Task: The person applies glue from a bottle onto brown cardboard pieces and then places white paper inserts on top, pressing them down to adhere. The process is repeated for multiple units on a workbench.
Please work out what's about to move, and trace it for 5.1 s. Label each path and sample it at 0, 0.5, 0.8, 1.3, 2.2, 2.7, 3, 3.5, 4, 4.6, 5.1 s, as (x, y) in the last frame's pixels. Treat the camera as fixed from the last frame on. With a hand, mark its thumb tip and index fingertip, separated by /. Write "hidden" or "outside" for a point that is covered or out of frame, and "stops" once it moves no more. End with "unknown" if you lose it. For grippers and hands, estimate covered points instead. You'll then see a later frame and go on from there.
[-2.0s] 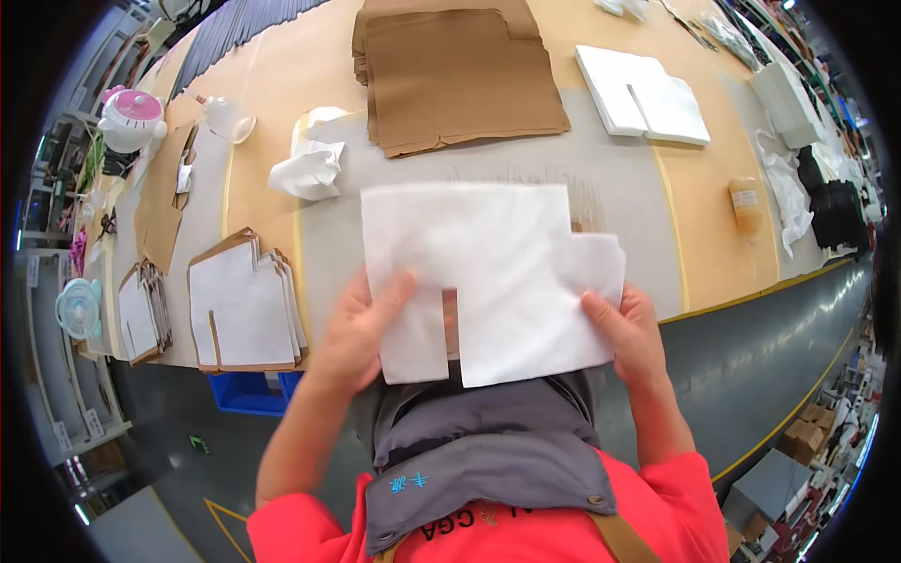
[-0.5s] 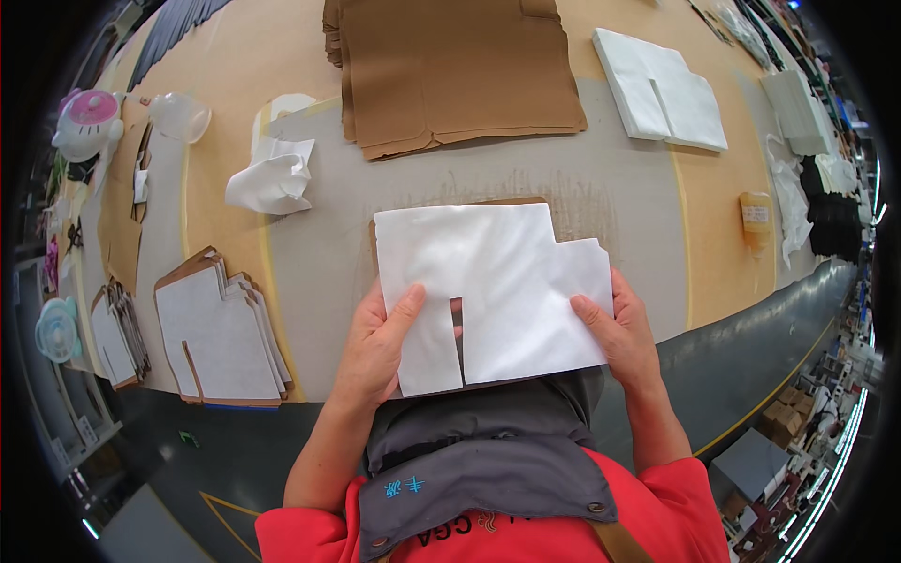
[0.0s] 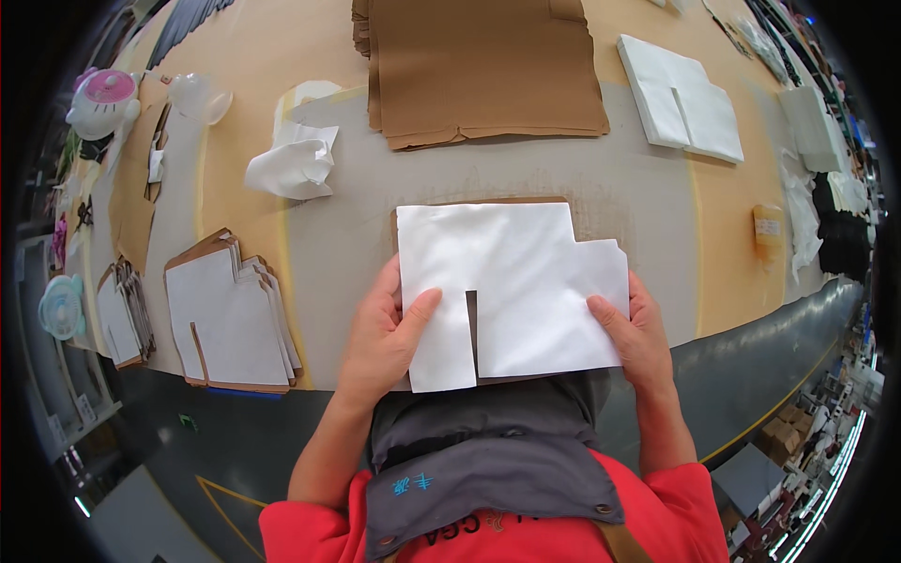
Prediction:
white slotted paper sheet: (507, 291) (506, 288) (507, 288) (505, 287) (503, 287) (502, 286) (504, 284) (497, 273) (503, 285) (492, 287) (492, 287)
left hand: (439, 291)/(427, 249) (441, 303)/(422, 250) (445, 299)/(425, 252) (445, 298)/(420, 245) (433, 332)/(409, 264) (428, 330)/(402, 262) (481, 322)/(483, 268) (556, 311)/(576, 284) (559, 350)/(595, 336) (468, 264)/(471, 215) (479, 276)/(460, 211)
right hand: (591, 297)/(591, 267) (597, 296)/(596, 266) (598, 294)/(597, 266) (597, 294)/(596, 265) (593, 296)/(603, 264) (590, 302)/(611, 265) (602, 310)/(629, 262) (599, 310)/(629, 267) (643, 311)/(668, 281) (482, 293)/(494, 215) (498, 280)/(518, 202)

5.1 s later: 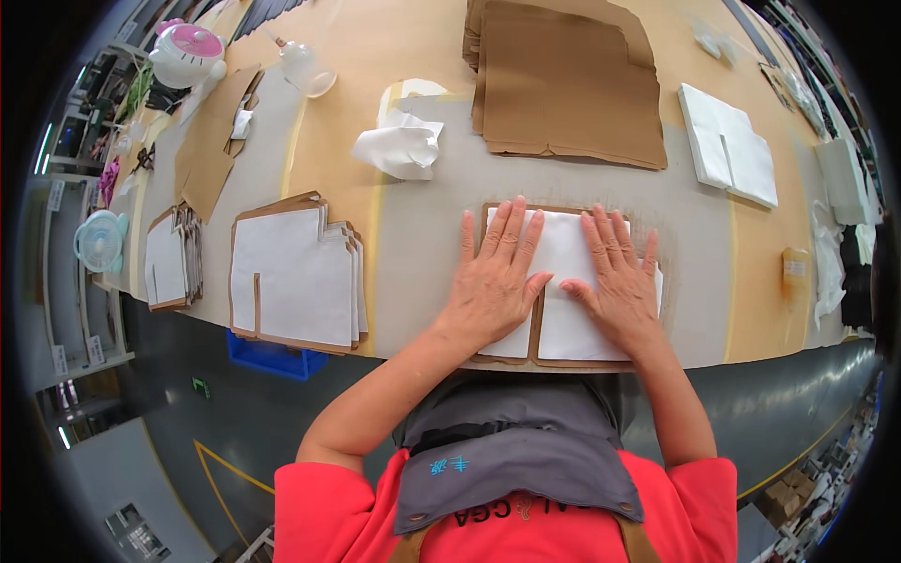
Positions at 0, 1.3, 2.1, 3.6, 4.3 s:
white slotted paper sheet: (560, 281) (560, 281) (561, 282) (626, 384) (732, 301)
left hand: (546, 274)/(540, 215) (532, 273)/(512, 210) (460, 229)/(455, 196) (477, 230)/(512, 226) (552, 303)/(587, 275)
right hand: (561, 282)/(587, 216) (585, 284)/(623, 220) (534, 222)/(535, 218) (653, 442)/(651, 440) (760, 244)/(757, 225)

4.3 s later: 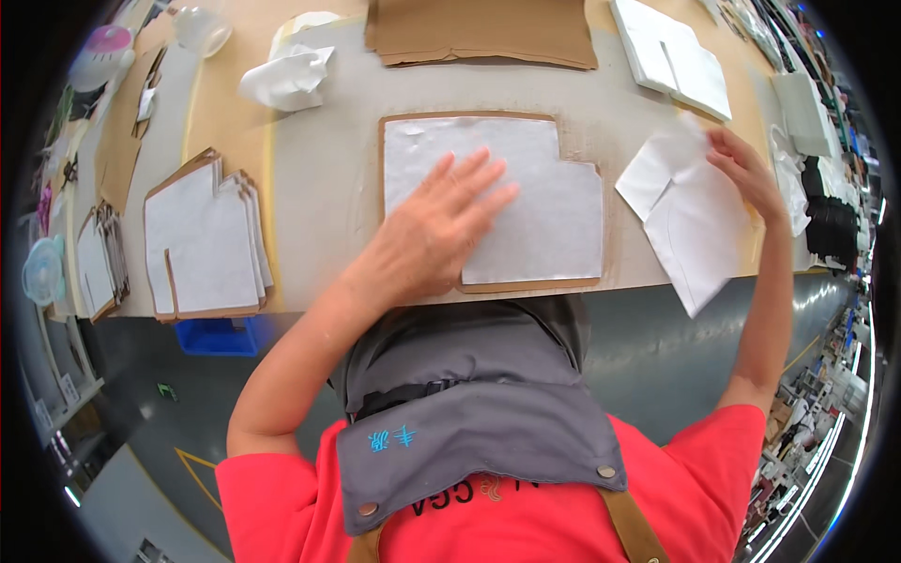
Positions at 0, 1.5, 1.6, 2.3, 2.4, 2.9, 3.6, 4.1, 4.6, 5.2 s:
white slotted paper insert: (500, 204) (500, 204) (500, 204) (503, 197) (510, 191) (200, 250) (194, 244) stops
brown notched cardboard piece: (496, 204) (496, 204) (496, 204) (506, 195) (514, 190) (205, 246) (194, 244) stops
brown notched cardboard piece: (483, 28) (483, 28) (483, 28) (483, 28) (483, 28) (483, 28) outside outside outside (480, 131)
left hand: (470, 225)/(505, 188) (442, 211)/(420, 143) (448, 228)/(428, 158) (422, 238)/(367, 165) (427, 242)/(417, 193) (157, 288)/(155, 265) (192, 232)/(174, 208) (356, 35)/(351, 32) outside (388, 114)/(400, 81)
right hand: (712, 153)/(707, 134) (537, 134)/(547, 110) (538, 132)/(548, 108) (604, 195)/(600, 169) (611, 176)/(602, 165) (220, 200)/(237, 190) (442, 53)/(444, 51) (470, 12)/(474, 11) (532, 40)/(549, 12) (619, 140)/(603, 123)

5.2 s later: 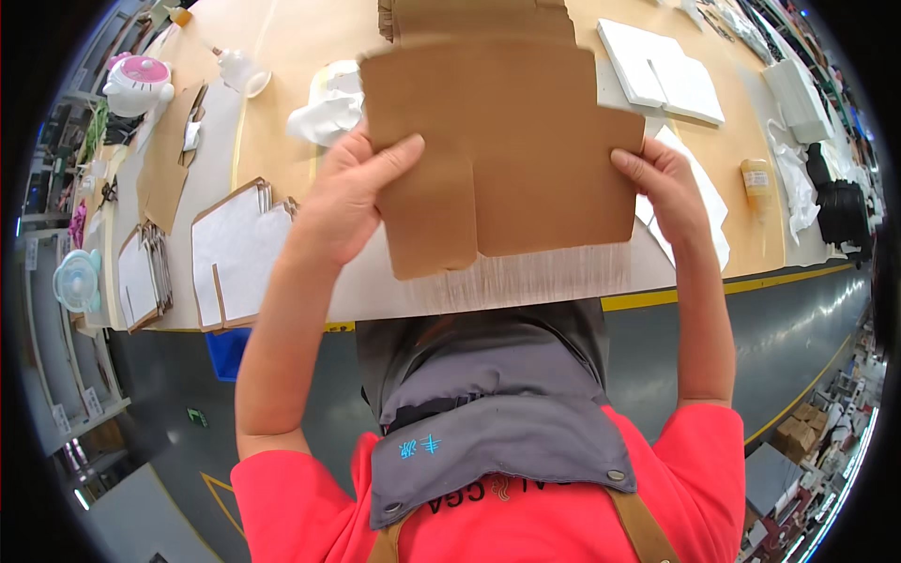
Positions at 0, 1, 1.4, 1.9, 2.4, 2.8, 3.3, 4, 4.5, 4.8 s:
brown notched cardboard piece: (496, 158) (508, 217) (499, 220) stops
amber glue bottle with nozzle: (756, 182) (756, 182) (761, 183) (747, 184) (604, 126) (603, 141) (634, 150) (640, 166) (647, 180) (653, 182)
left hand: (419, 144)/(426, 118) (490, 234)/(486, 191) (493, 237)/(490, 198) (459, 263)/(453, 227) (446, 267)/(441, 237) (449, 269)/(440, 242) (451, 261)/(442, 236) (450, 264)/(440, 238) (444, 264)/(436, 233) (442, 263)/(435, 233)
right hand: (615, 154)/(601, 141) (706, 181)/(734, 160) (753, 188)/(761, 179) (757, 214)/(744, 168) (625, 158)/(618, 126) (648, 166)/(600, 136) (674, 164)/(637, 142) (684, 184)/(643, 154) (682, 195)/(647, 167) (689, 197)/(654, 168)

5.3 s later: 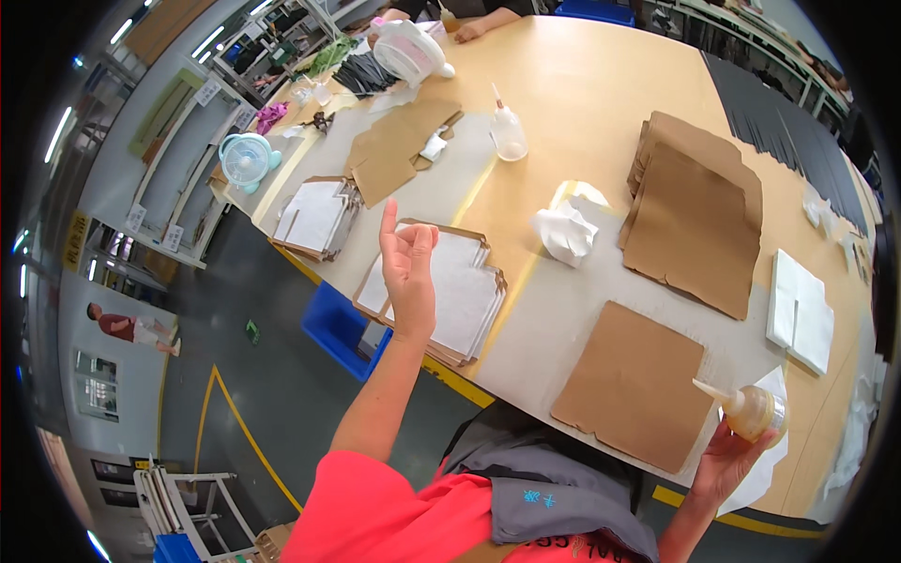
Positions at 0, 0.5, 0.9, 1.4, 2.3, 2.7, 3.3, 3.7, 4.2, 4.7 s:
amber glue bottle with nozzle: (753, 412) (743, 411) (734, 390) (676, 282) (674, 271) (667, 296) (663, 309) (732, 334) (736, 380) (723, 397)
crumpled white tissue: (566, 232) (566, 232) (566, 232) (560, 231) (577, 245) (570, 279) (564, 295) (553, 219) (525, 190) (523, 201)
left hand: (437, 235)/(410, 210) (585, 370)/(596, 352) (583, 364)/(592, 347) (553, 267)/(568, 255) (572, 276)/(568, 270) (558, 318)/(550, 312) (544, 343)/(545, 339) (542, 237)/(545, 236) (533, 212)/(548, 201) (566, 391)/(577, 379)
right hand: (771, 432)/(762, 401) (758, 432)/(750, 400) (752, 414)/(742, 375) (678, 283)/(690, 269) (688, 275)/(674, 263) (687, 292)/(664, 288) (685, 304)/(658, 299) (758, 339)/(735, 319) (755, 396)/(740, 366) (709, 419)/(748, 373)

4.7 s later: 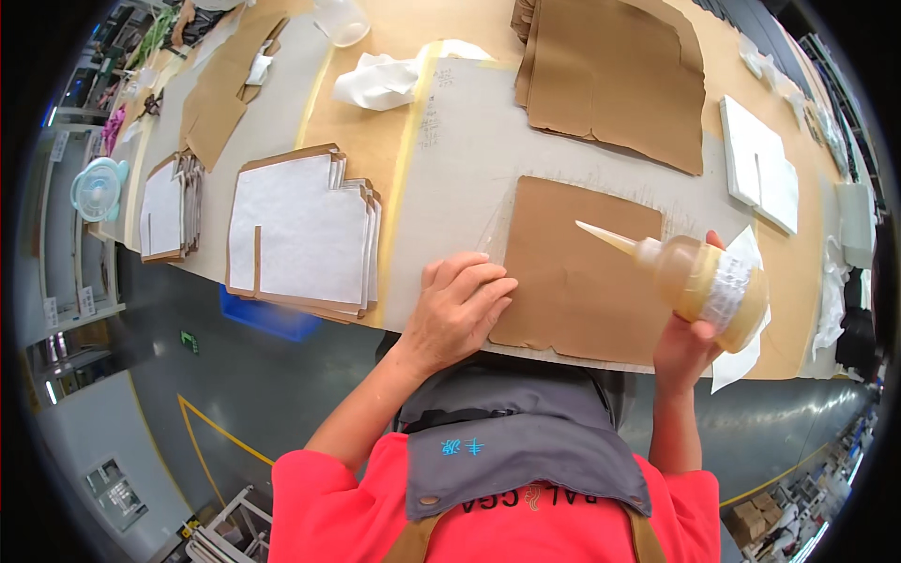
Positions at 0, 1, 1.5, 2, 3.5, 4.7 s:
amber glue bottle with nozzle: (708, 286) (604, 273) (621, 286) (659, 301) (713, 338) (730, 375)
left hand: (502, 300)/(511, 283) (506, 313)/(511, 290) (504, 311)/(511, 289) (495, 310)/(506, 289) (488, 304)/(499, 283) (482, 294)/(494, 277)
right hand: (702, 324)/(729, 248) (551, 327)/(629, 249) (569, 329)/(649, 264) (604, 334)/(687, 292) (676, 365)/(743, 324) (722, 395)/(755, 360)

